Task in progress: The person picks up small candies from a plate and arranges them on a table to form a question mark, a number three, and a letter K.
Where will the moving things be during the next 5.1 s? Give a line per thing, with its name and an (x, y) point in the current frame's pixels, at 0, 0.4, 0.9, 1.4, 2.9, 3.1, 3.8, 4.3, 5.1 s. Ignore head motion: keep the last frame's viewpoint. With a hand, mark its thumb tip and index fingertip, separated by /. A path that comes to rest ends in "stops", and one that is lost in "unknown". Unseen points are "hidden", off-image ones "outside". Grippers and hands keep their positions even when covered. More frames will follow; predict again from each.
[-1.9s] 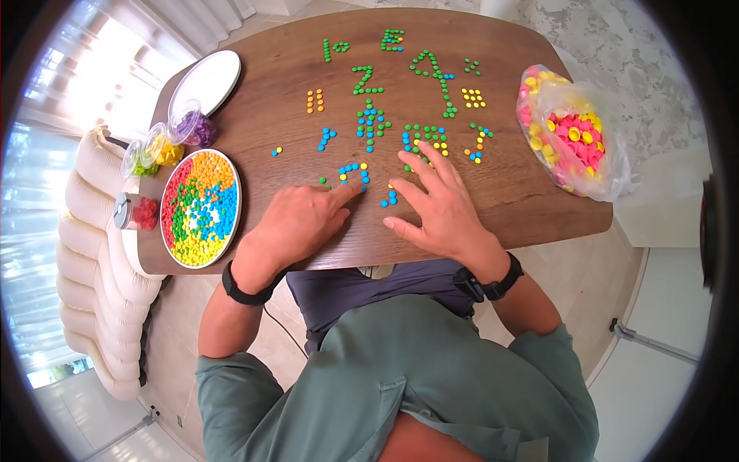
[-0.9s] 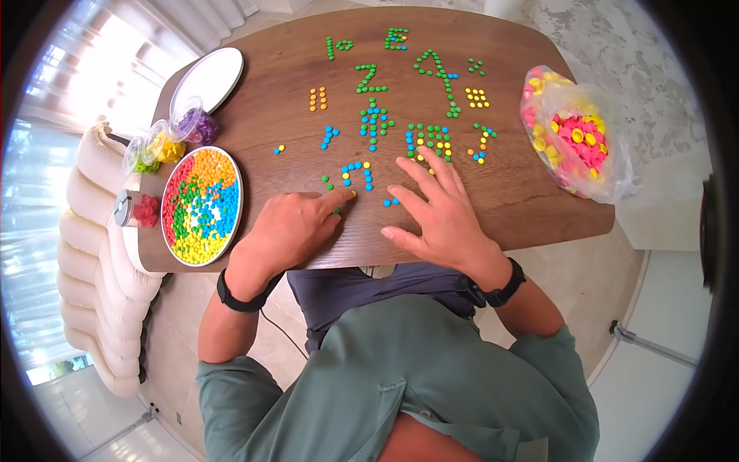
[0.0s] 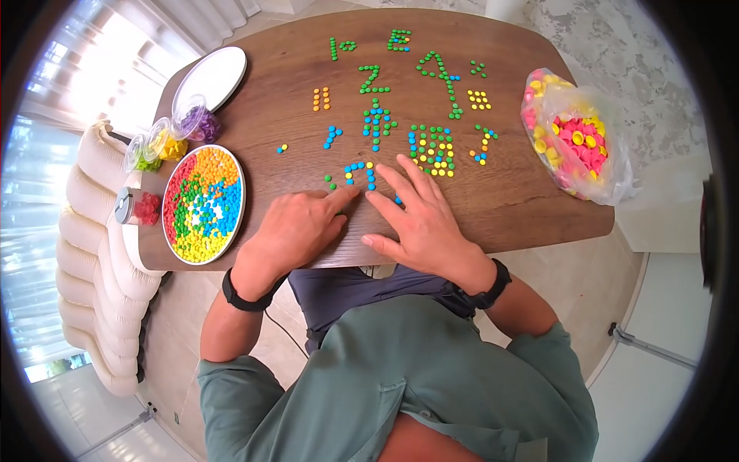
blue candy: hidden hidden hidden (393, 193) (359, 203) stops
left hand: (338, 221)/(352, 191) (335, 221)/(348, 191) (328, 224)/(340, 195) (337, 223)/(347, 192) (341, 234)/(350, 199) stops
right hand: (368, 241)/(376, 196) (368, 239)/(375, 193) (393, 237)/(404, 200) (381, 244)/(387, 201) (387, 249)/(393, 204) (386, 250)/(393, 204) (370, 249)/(372, 202) (387, 238)/(393, 193) (376, 247)/(381, 201)

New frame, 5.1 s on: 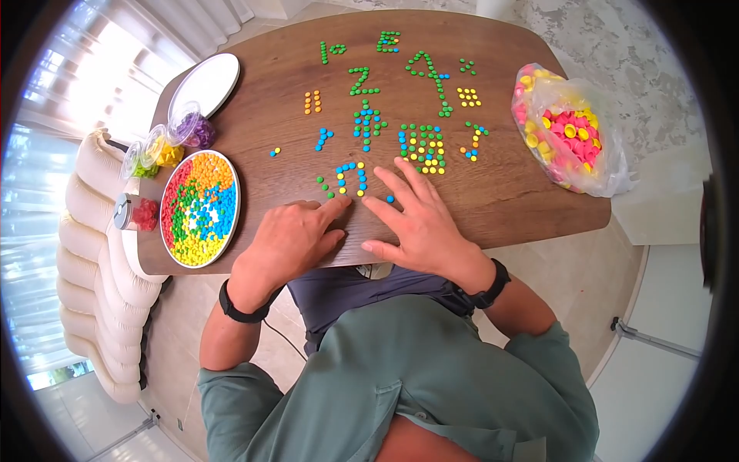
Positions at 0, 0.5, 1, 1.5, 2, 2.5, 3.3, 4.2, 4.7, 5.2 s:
blue candy: (390, 199) hidden hidden hidden hidden hidden (363, 212) hidden hidden (364, 209)
green candy: (329, 212) (329, 212) (329, 212) (329, 212) (329, 212) (329, 212) (337, 210) (344, 212) stops
left hand: (335, 237)/(343, 201) (340, 232)/(350, 193) (346, 232)/(355, 195) (342, 235)/(351, 197) (345, 241)/(356, 203) (318, 236)/(327, 194) (323, 248)/(327, 215) (336, 253)/(343, 211) (322, 239)/(326, 194) (322, 212)/(328, 169)
right hand: (369, 246)/(372, 200) (371, 236)/(376, 190) (370, 237)/(376, 189) (375, 237)/(383, 191) (383, 241)/(389, 195) (387, 249)/(395, 204) (376, 262)/(373, 216) unknown

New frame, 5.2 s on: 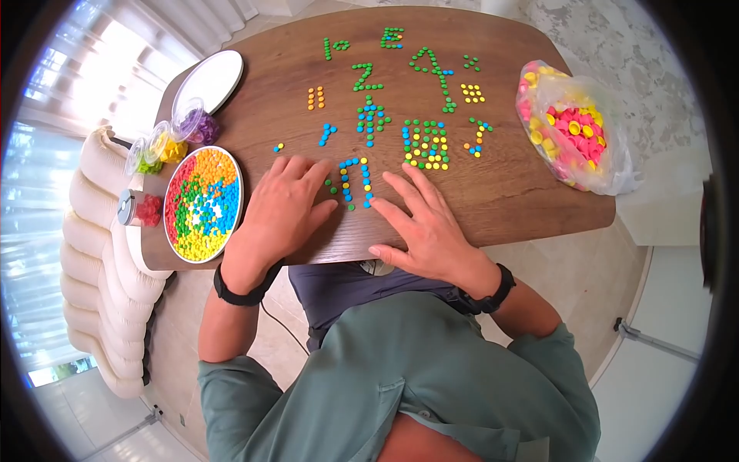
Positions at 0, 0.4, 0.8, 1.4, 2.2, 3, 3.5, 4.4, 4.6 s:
left hand: (324, 207)/(330, 165) (345, 201)/(357, 155) unknown

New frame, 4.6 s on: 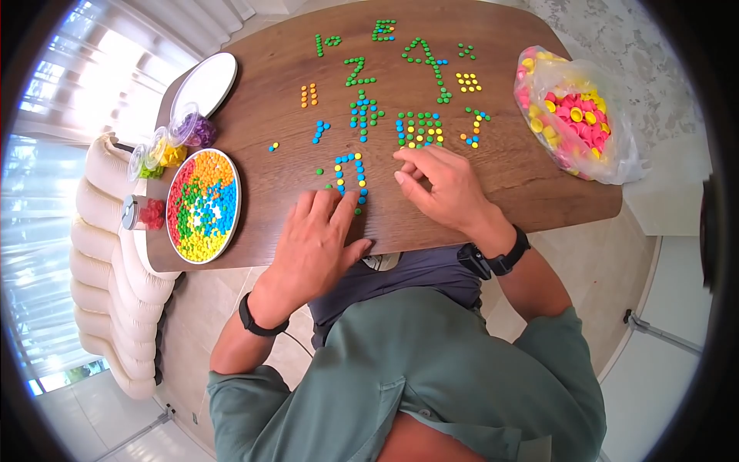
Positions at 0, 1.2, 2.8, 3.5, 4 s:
left hand: (359, 248)/(358, 196) (359, 246)/(359, 198) (320, 219)/(317, 172) (331, 254)/(330, 209) (341, 249)/(342, 204)

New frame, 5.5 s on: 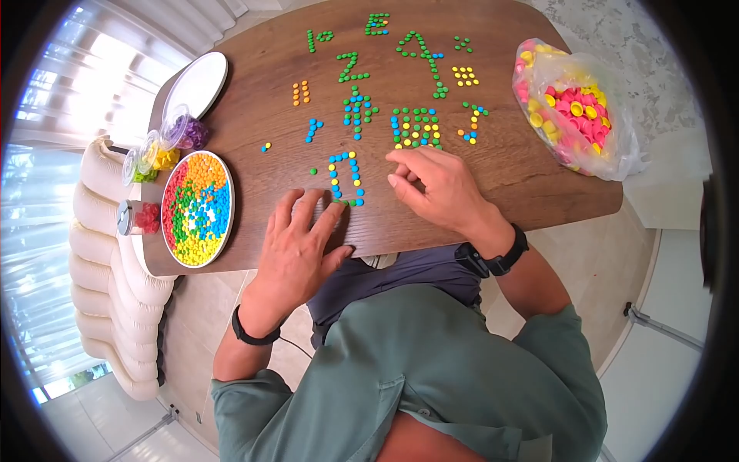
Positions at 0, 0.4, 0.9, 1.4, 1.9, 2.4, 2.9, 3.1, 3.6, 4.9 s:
left hand: (342, 251)/(341, 208) (333, 239)/(334, 195) (185, 222)/(174, 208) (197, 224)/(196, 217) (200, 224)/(194, 212) (308, 186)/(306, 169) (310, 174)/(303, 171) (332, 198)/(329, 182) (214, 218)/(203, 203) (360, 209)/(366, 187)
right hand: (395, 180)/(395, 160) (395, 182)/(394, 161) (393, 181)/(389, 160) (396, 180)/(394, 160) (393, 184)/(391, 164) (395, 197)/(392, 177) (375, 197)/(357, 189) (366, 168)/(338, 172) (418, 170)/(397, 174) (365, 160)/(346, 169)

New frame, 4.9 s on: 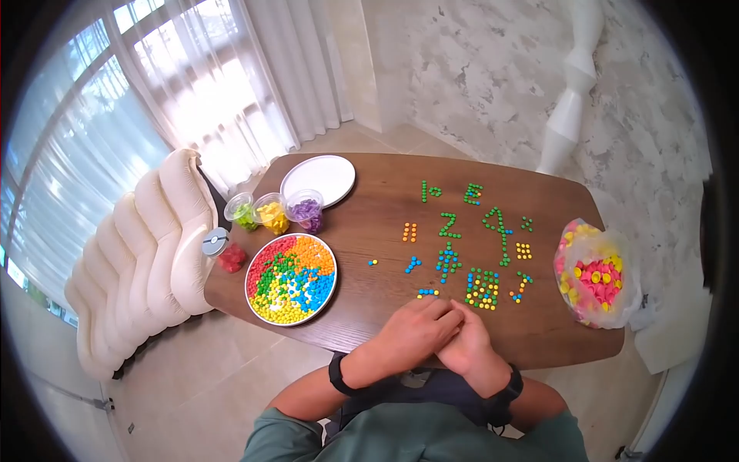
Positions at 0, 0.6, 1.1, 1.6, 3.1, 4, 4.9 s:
left hand: (446, 328)/(456, 314) (362, 293)/(384, 280) (362, 293)/(389, 280) (362, 297)/(395, 285) (350, 294)/(377, 287) (342, 290)/(355, 295) (345, 291)/(356, 298)
right hand: (452, 298)/(439, 300) (361, 306)/(365, 302) (378, 320)/(380, 309) (384, 328)/(386, 324) (371, 328)/(367, 322) (480, 333)/(479, 326) (473, 336)/(473, 324)

